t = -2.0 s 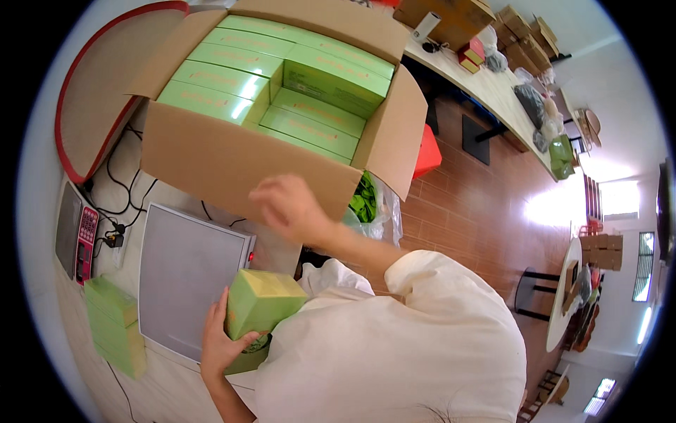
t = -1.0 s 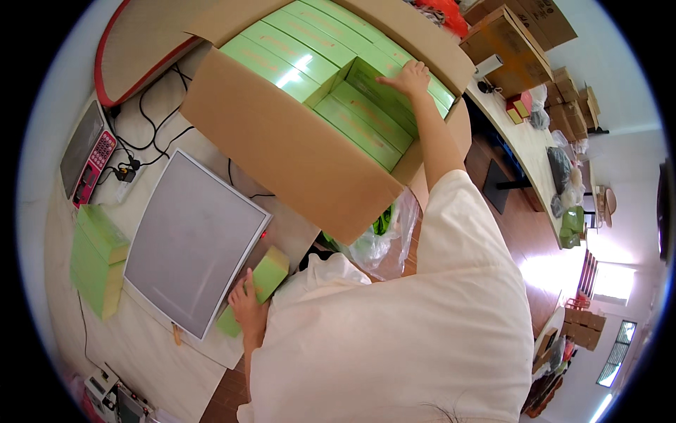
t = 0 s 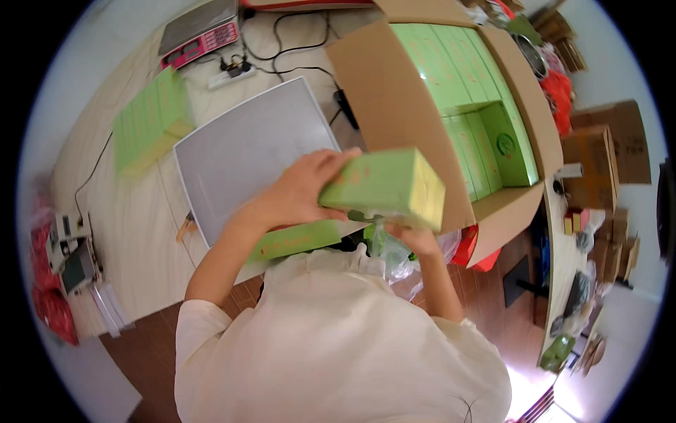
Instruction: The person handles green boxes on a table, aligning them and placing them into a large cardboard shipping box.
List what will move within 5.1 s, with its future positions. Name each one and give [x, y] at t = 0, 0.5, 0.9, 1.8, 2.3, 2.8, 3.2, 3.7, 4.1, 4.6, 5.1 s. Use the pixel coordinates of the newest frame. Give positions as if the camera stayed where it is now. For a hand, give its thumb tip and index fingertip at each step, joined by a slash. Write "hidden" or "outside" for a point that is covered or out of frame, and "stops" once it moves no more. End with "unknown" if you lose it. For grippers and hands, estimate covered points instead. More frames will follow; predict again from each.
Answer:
green tea box: [382, 188] [323, 201] [310, 197] [226, 130] [319, 112] [343, 209] [353, 207] [338, 189] [352, 185] [376, 207] [391, 186]
left hand: [340, 220]/[356, 152] [345, 222]/[372, 186] [336, 223]/[360, 189] [183, 151]/[210, 123] [254, 123]/[288, 97] [360, 236]/[382, 190] [352, 228]/[360, 185] [331, 195]/[333, 164] [264, 169]/[266, 146] [323, 182]/[352, 168] [332, 148]/[369, 144]
right hand: [388, 229]/[397, 196] [382, 237]/[377, 197] [367, 236]/[353, 203] [362, 180]/[372, 144] [432, 186]/[427, 159] [386, 249]/[390, 192] [376, 247]/[372, 211] [362, 227]/[353, 191] [398, 187]/[388, 173] [383, 222]/[344, 228] [417, 232]/[442, 177]

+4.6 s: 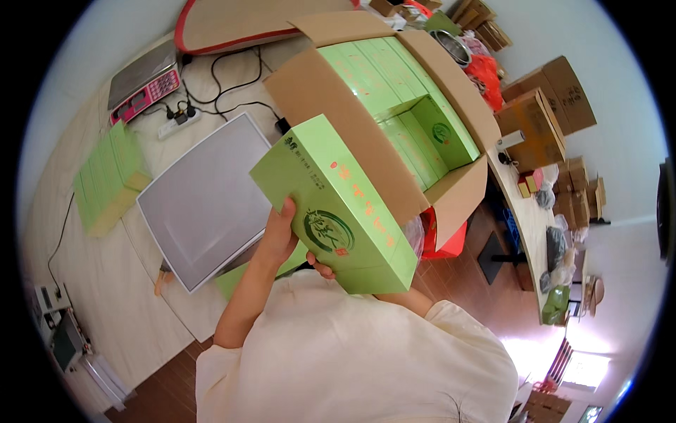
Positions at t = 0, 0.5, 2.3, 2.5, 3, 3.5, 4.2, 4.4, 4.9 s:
green tea box: [248, 275] [248, 275] [243, 279] [205, 267] [195, 204] [217, 199] [211, 209] [192, 209] [152, 210]
green tea box: [336, 209] [342, 189] [412, 136] stops
left hand: [284, 198]/[306, 185] [285, 168]/[316, 160] [202, 324]/[198, 318] [190, 320]/[187, 314] [190, 309]/[186, 302] [191, 299]/[191, 292] unknown
right hand: [345, 223]/[311, 239] [377, 221]/[387, 170] [277, 277]/[244, 269] [262, 247]/[227, 222] [230, 213]/[192, 205] [238, 192]/[220, 166] [260, 215]/[219, 195] [239, 210]/[197, 192] [176, 216]/[149, 188]

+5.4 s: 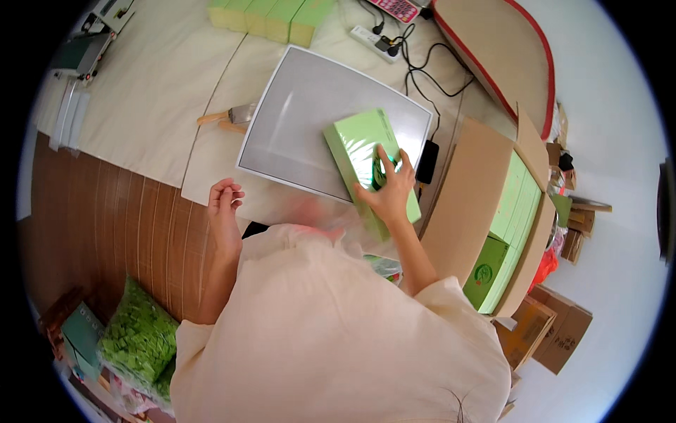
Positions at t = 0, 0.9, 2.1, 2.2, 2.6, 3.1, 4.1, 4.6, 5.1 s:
green tea box: [372, 171] [361, 157] [351, 136] [339, 116] [302, 116] [309, 157] [356, 164] [358, 161] [316, 73]
left hand: [227, 187]/[232, 179] [334, 163]/[319, 138] [209, 184]/[209, 171] [205, 189]/[205, 177] [225, 170]/[224, 150] [280, 156]/[274, 134] [333, 180]/[317, 163] [259, 197]/[265, 192] [239, 216]/[246, 210]
right hand: [360, 183]/[383, 145] [362, 230]/[414, 188] [332, 151]/[352, 112] [320, 128]/[340, 90] [347, 100]/[312, 102] [366, 157]/[347, 150] [343, 203]/[361, 146] [348, 188]/[352, 144] [290, 81]/[313, 42]

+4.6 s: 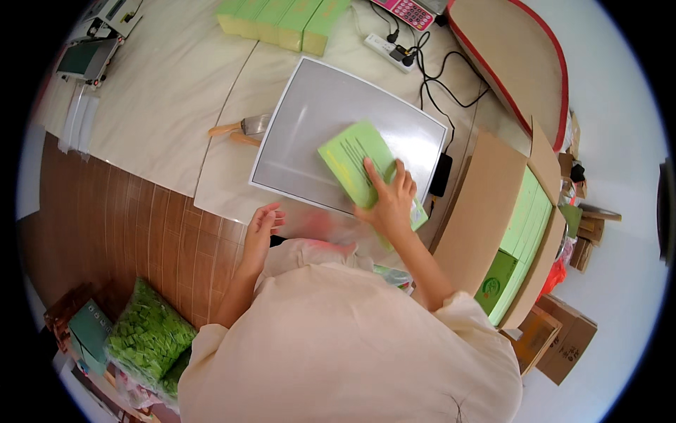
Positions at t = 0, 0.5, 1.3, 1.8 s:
green tea box: [372, 180] [331, 87] [370, 194] [478, 274]
left hand: [272, 212]/[279, 206] [253, 230]/[260, 223] [330, 168]/[346, 155] [475, 255]/[472, 235]
right hand: [361, 205]/[366, 162] [304, 95]/[327, 54] [420, 195]/[400, 176] [493, 302]/[488, 284]

